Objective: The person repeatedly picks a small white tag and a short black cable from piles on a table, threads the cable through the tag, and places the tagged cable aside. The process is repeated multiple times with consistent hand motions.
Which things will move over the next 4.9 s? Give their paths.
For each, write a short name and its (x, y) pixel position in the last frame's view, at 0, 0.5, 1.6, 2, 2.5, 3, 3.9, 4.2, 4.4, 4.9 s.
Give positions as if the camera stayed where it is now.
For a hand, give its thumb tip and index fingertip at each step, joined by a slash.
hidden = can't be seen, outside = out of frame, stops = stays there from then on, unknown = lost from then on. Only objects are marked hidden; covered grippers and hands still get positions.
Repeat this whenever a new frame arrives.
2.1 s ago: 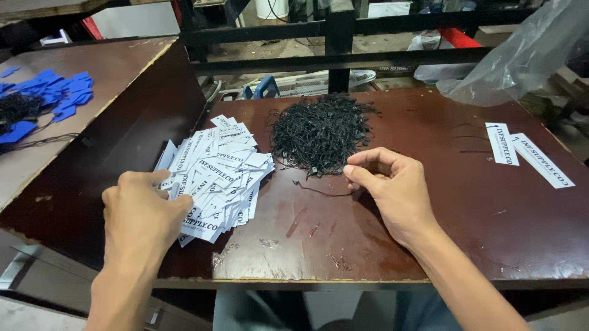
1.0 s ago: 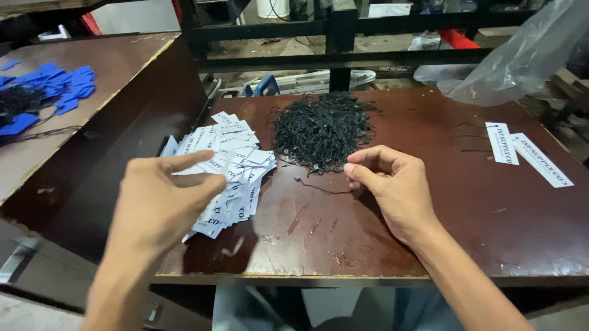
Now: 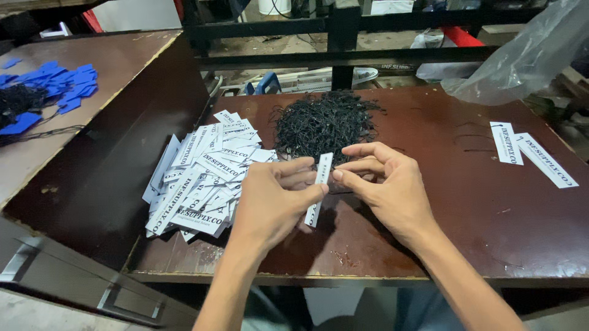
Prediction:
white printed tag: (318, 189) (326, 196) (329, 201) (336, 200) (336, 201) (334, 203) (327, 175) (327, 170) (329, 171) (336, 182)
short black cable: (339, 192) (344, 191) (345, 191) (351, 188) (348, 185) (345, 186) (314, 192) (319, 185) (317, 188) (295, 172)
left hand: (334, 188)/(316, 162) (344, 197)/(332, 171) (330, 185)/(331, 175) (332, 178)/(332, 164) (330, 176)/(335, 163) (334, 183)/(330, 177) (291, 176)/(287, 163) (293, 172)/(289, 162) (296, 178)/(293, 170) (283, 168)/(283, 162)
right hand: (336, 177)/(341, 153) (334, 178)/(342, 159) (335, 178)/(341, 160) (339, 177)/(342, 159) (337, 176)/(341, 159) (336, 177)/(341, 162) (350, 197)/(345, 181) (354, 186)/(353, 170) (361, 180)/(359, 165) (366, 185)/(363, 172)

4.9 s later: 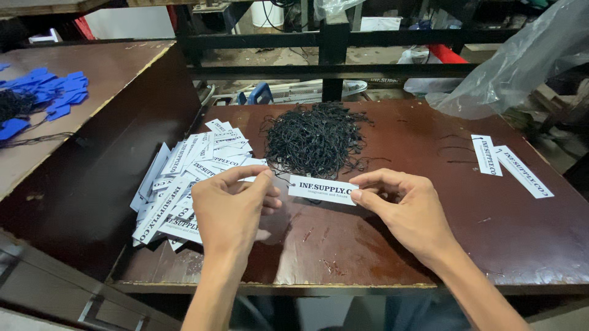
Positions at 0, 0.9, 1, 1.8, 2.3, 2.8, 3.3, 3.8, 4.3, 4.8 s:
white printed tag: (324, 190) (326, 187) (327, 185) (368, 143) (496, 143) (504, 160) (497, 161) stops
short black cable: (283, 180) (242, 168) (235, 165) (343, 148) (429, 148) (446, 149) stops
short black cable: hidden hidden hidden hidden hidden hidden hidden hidden (293, 174) (301, 186)
left hand: (273, 177)/(273, 171) (185, 155)/(189, 154) (173, 156)/(177, 155) (297, 197)/(299, 199) (293, 203)/(298, 219) (292, 203)/(296, 221) (291, 203)/(297, 220) (294, 204)/(298, 220) (292, 204)/(296, 221) (295, 189)/(298, 200)
right hand: (354, 194)/(350, 181) (353, 192)/(349, 188) (355, 191)/(351, 185) (385, 173)/(392, 162) (510, 166)/(520, 161) (520, 160)/(523, 162) (339, 166)/(343, 171) (305, 187)/(294, 179) (309, 186)/(300, 183) (315, 217)/(308, 217)

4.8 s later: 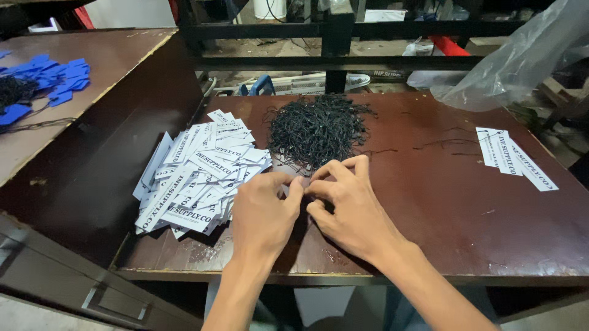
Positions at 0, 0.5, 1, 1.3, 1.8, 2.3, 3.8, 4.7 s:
short black cable: (305, 177) (295, 185) (292, 185) (308, 183) (316, 192) (326, 180) (300, 181) (271, 160)
left hand: (298, 179)/(301, 190) (278, 176)/(286, 174) (276, 183)/(281, 176) (297, 193)/(306, 184) (315, 198)/(319, 184) (327, 187)/(333, 166) (284, 180)/(280, 175) (227, 151)/(229, 140)
right hand: (318, 207)/(311, 207) (335, 199)/(313, 188) (302, 201)/(294, 183) (307, 200)/(305, 201) (321, 181)/(316, 192) (327, 171)/(328, 188) (321, 179)/(315, 180) (337, 192)/(331, 187)

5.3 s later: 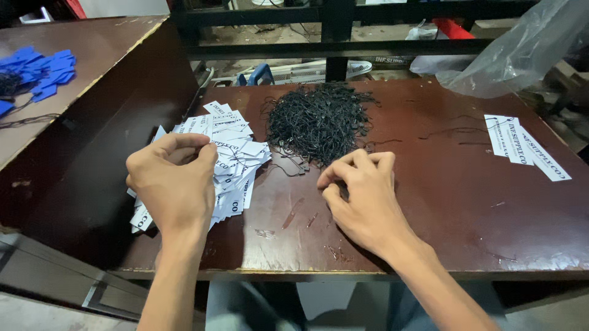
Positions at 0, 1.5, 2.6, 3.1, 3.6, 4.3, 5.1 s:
white printed tag: (143, 219) hidden hidden (161, 177) (174, 180) (293, 180) (312, 198)
short black cable: (267, 163) (289, 183) (288, 185) (289, 185) (289, 184) (314, 193) (329, 187)
left hand: (207, 152)/(209, 141) (196, 160)/(188, 146) (177, 180)/(174, 166) (167, 188)/(164, 161) (183, 172)/(183, 152) (305, 162)/(313, 136) (318, 168)/(312, 156)
right hand: (336, 189)/(323, 183) (326, 185)/(325, 182) (325, 185)/(325, 182) (325, 182)/(322, 181) (324, 182)/(323, 179) (328, 181)/(328, 178) (330, 176)/(330, 169)

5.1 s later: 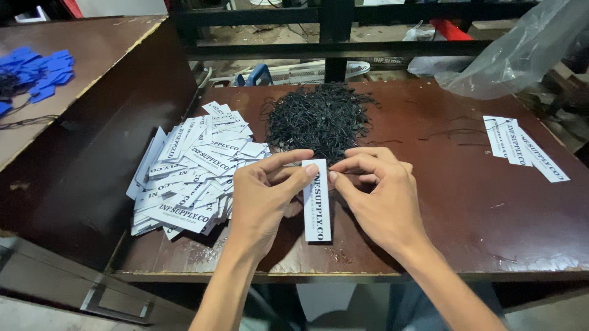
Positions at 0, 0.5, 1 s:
white printed tag: (317, 200) (320, 213) (325, 210)
left hand: (321, 170)/(315, 157) (324, 178)/(322, 165) (326, 181)/(317, 167)

